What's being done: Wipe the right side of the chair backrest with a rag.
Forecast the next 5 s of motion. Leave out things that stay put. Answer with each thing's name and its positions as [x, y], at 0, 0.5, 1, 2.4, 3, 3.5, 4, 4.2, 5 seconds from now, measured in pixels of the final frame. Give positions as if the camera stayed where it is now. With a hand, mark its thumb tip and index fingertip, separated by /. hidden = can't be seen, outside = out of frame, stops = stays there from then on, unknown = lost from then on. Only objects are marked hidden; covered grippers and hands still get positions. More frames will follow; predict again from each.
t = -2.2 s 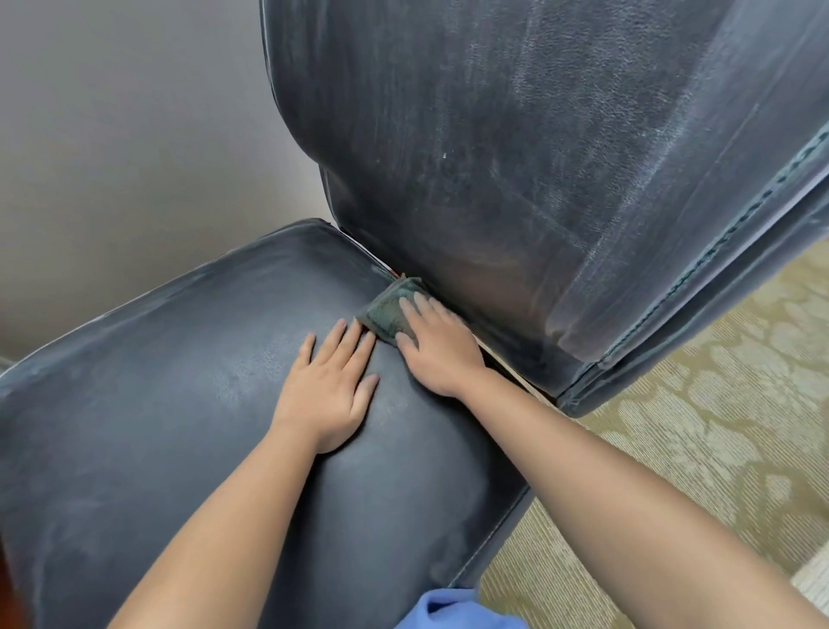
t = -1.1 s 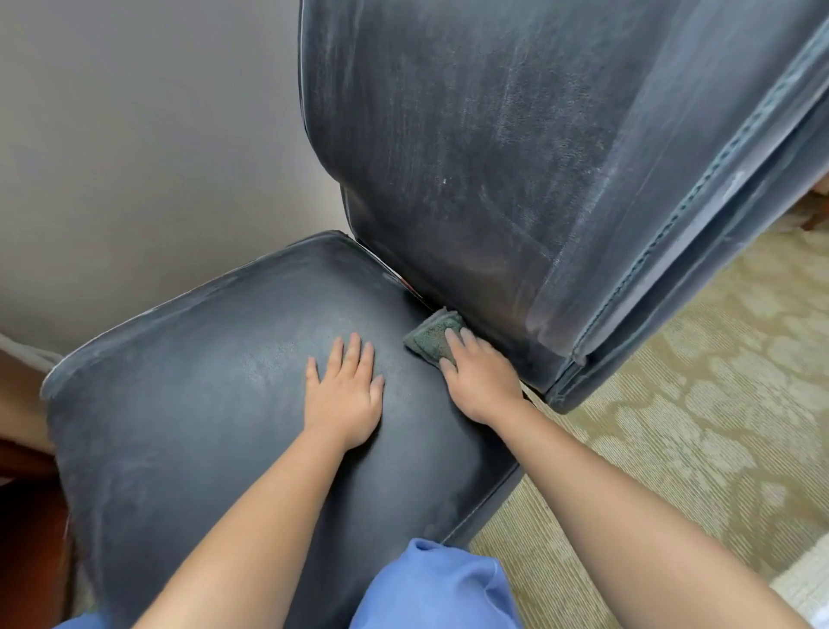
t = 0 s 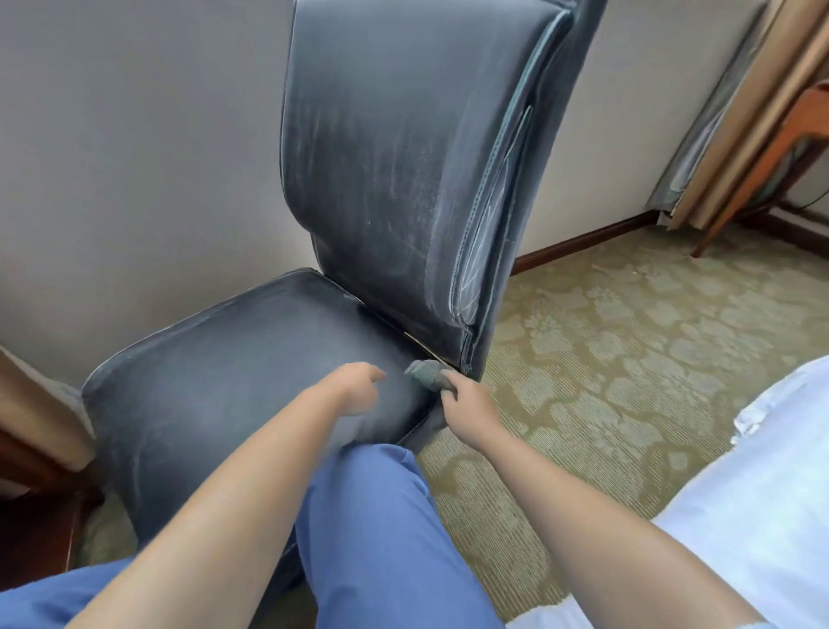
dark grey-green rag: [429, 375] [496, 262] [545, 64] [524, 41] [504, 110] [488, 119] [497, 116] [533, 21] [488, 129]
left hand: [364, 390]/[384, 373] [425, 291]/[441, 274] [452, 187]/[462, 134] [441, 169]/[454, 102] [441, 185]/[462, 108] [440, 202]/[458, 141] [437, 211]/[453, 140] [439, 213]/[449, 141] [432, 240]/[441, 157]
right hand: [444, 390]/[437, 372] [511, 266]/[496, 245] [566, 111]/[570, 62] [525, 92]/[521, 75] [503, 161]/[497, 146] [500, 150]/[494, 147] [507, 150]/[495, 136] [532, 62]/[523, 62] [500, 168]/[492, 150]

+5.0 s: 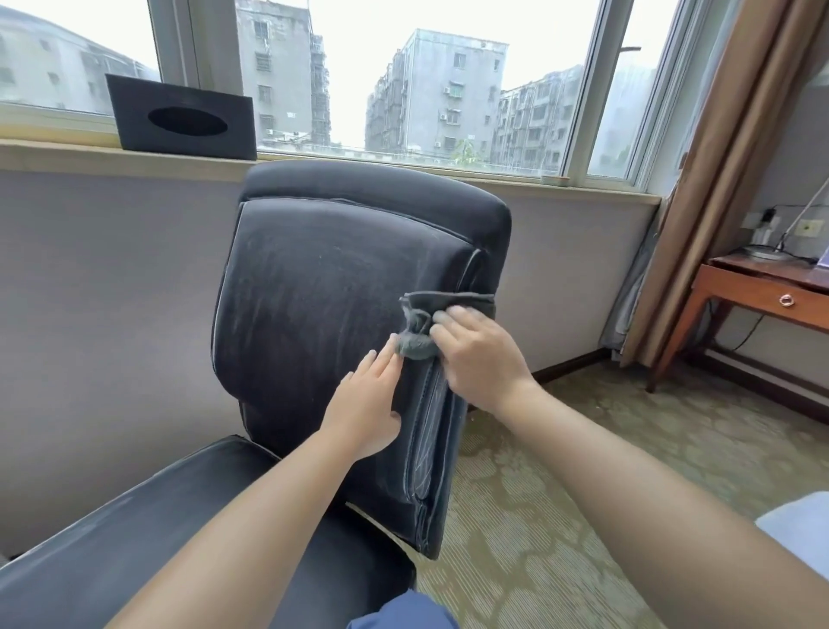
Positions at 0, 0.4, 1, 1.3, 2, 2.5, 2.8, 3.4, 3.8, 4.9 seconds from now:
dark grey-green rag: [438, 320] [428, 362] [419, 375] [422, 369] [406, 433] [400, 452] [407, 429] [429, 334] [470, 276] [463, 354]
left hand: [391, 406]/[401, 337] [392, 410]/[405, 346] [384, 426]/[393, 358] [370, 423]/[393, 359] [364, 430]/[389, 365] [357, 454]/[385, 387] [359, 439]/[383, 379] [372, 376]/[390, 331] [397, 344]/[408, 302] [420, 370]/[424, 318]
right hand: [448, 349]/[442, 335] [428, 396]/[423, 384] [433, 403]/[428, 396] [429, 403]/[430, 394] [421, 468]/[419, 461] [410, 479]/[410, 477] [411, 453]/[409, 445] [428, 360]/[426, 353] [476, 303]/[473, 288] [469, 383]/[463, 371]

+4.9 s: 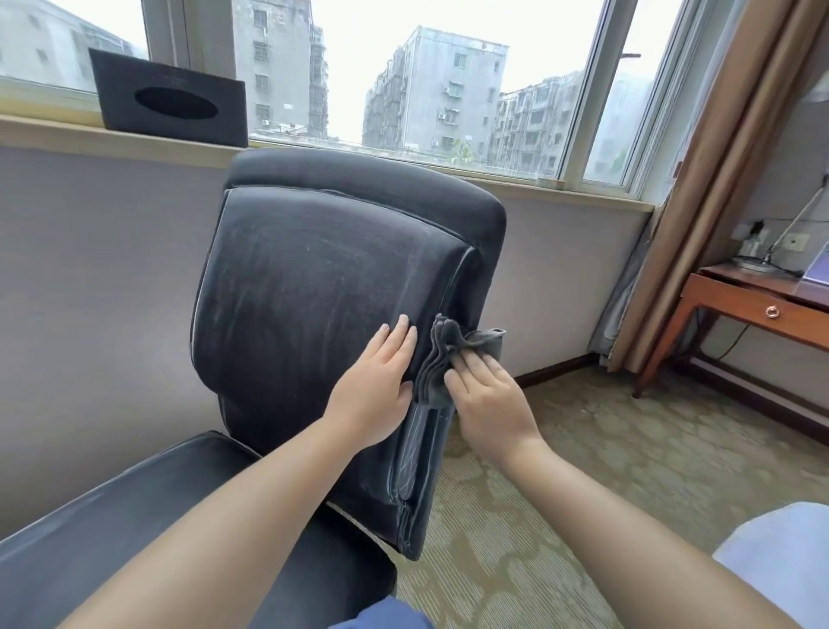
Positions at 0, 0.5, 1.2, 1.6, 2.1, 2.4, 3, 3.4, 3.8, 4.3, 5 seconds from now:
dark grey-green rag: [453, 355] [455, 337] [450, 359] [442, 395] [452, 341] [437, 393] [449, 322] [410, 366] [434, 311] [430, 334] [412, 402]
left hand: [408, 371]/[414, 317] [400, 379]/[416, 320] [382, 394]/[409, 333] [381, 400]/[410, 338] [374, 406]/[407, 344] [374, 407]/[406, 345] [372, 407]/[405, 348] [357, 420]/[387, 406] [353, 387]/[389, 345] [362, 388]/[387, 322] [358, 412]/[390, 346]
right hand: [458, 386]/[452, 373] [459, 375]/[453, 365] [457, 388]/[454, 378] [439, 423]/[438, 415] [449, 381]/[446, 374] [441, 427]/[438, 417] [449, 359]/[445, 351] [416, 408]/[411, 399] [449, 346]/[443, 338] [431, 354]/[426, 352] [406, 418]/[402, 421]

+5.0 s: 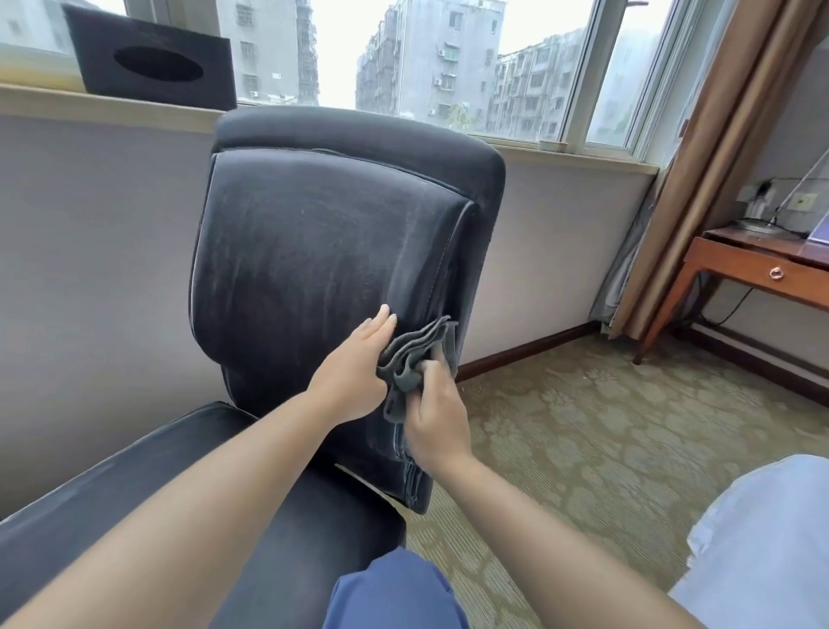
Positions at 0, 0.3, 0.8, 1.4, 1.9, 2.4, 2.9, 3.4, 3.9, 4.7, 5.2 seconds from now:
dark grey-green rag: [417, 361] [427, 311] [423, 335] [422, 336] [427, 307] [426, 322] [472, 280] [434, 343] [380, 377] [428, 348] [449, 330]
left hand: [364, 372]/[393, 307] [365, 369]/[402, 303] [359, 370]/[395, 307] [361, 375]/[399, 310] [361, 373]/[393, 311] [363, 366]/[399, 311] [371, 370]/[393, 321] [387, 353]/[391, 274] [377, 347]/[371, 343] [393, 348]/[403, 324] [425, 334]/[403, 289]
right hand: [411, 376]/[407, 379] [422, 330]/[418, 331] [421, 350]/[419, 351] [418, 354]/[416, 355] [431, 322]/[426, 325] [427, 338]/[423, 341] [500, 277]/[497, 271] [454, 316]/[438, 320] [413, 329]/[413, 359] [440, 329]/[457, 330] [442, 306]/[433, 305]

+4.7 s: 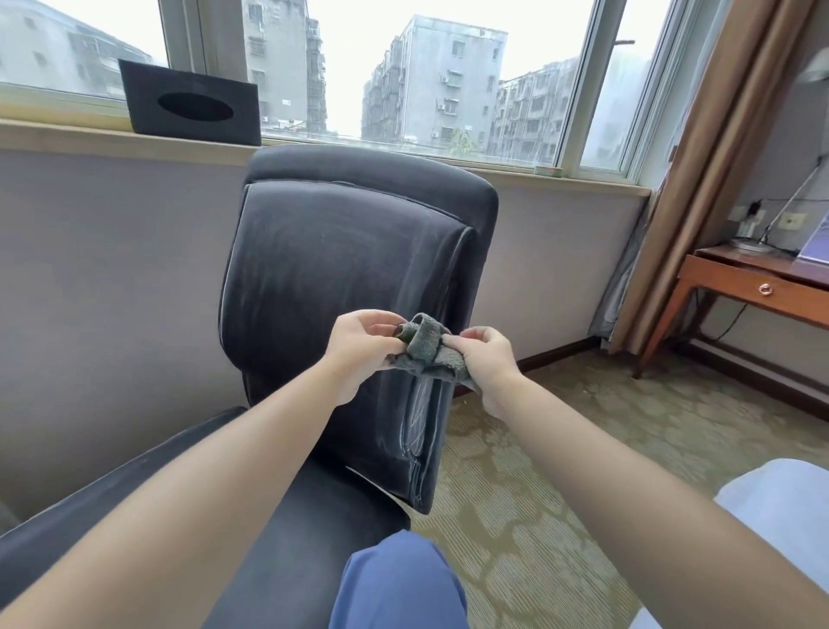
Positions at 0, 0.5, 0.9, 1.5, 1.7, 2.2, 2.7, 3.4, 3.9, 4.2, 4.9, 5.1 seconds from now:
dark grey-green rag: [430, 350] [448, 335] [464, 295] [461, 308] [450, 354] [453, 332] [447, 358] [446, 347] [450, 351] [426, 413] [427, 395] [427, 421]
left hand: [401, 350]/[409, 329] [428, 337]/[409, 300] [397, 344]/[401, 285] [399, 371]/[411, 306] [401, 376]/[412, 310] [403, 379]/[410, 317] [395, 388]/[408, 330] [385, 369]/[409, 309] [398, 350]/[413, 314] [392, 351]/[396, 315] [390, 384]/[391, 349] [388, 385]/[392, 351]
right hand: [440, 335]/[455, 336] [442, 315]/[434, 314] [464, 295]/[466, 279] [465, 313]/[461, 295] [446, 362]/[444, 344] [452, 340]/[452, 321] [446, 360]/[444, 346] [448, 354]/[444, 331] [442, 357]/[445, 335] [420, 411]/[420, 397] [424, 396]/[426, 381] [422, 421]/[424, 399]

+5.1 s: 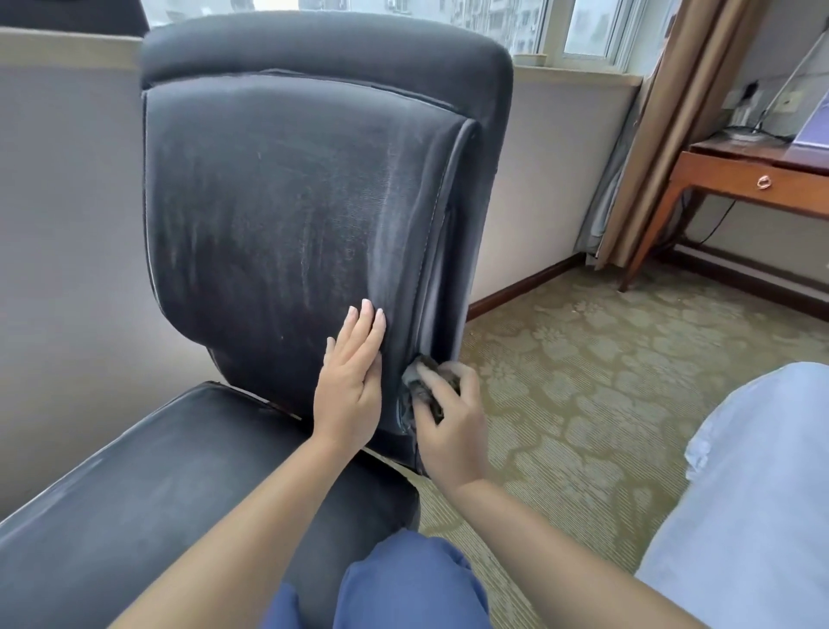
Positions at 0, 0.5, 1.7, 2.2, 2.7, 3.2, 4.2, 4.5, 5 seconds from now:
dark grey-green rag: [426, 388] [407, 409] [407, 426] [432, 438] [446, 337] [428, 423] [427, 420] [414, 441] [408, 436]
left hand: [371, 350]/[371, 306] [330, 405]/[369, 330] [347, 445]/[370, 360] [345, 448]/[370, 363] [345, 423]/[364, 353] [357, 429]/[382, 339] [345, 441]/[379, 352] [353, 442]/[380, 352] [352, 445]/[381, 355]
right hand: [420, 389]/[419, 361] [407, 406]/[401, 390] [420, 429]/[390, 410] [449, 459]/[429, 445] [437, 335]/[443, 305] [421, 420]/[425, 396] [426, 431]/[427, 397] [416, 443]/[412, 420] [411, 438]/[404, 428]

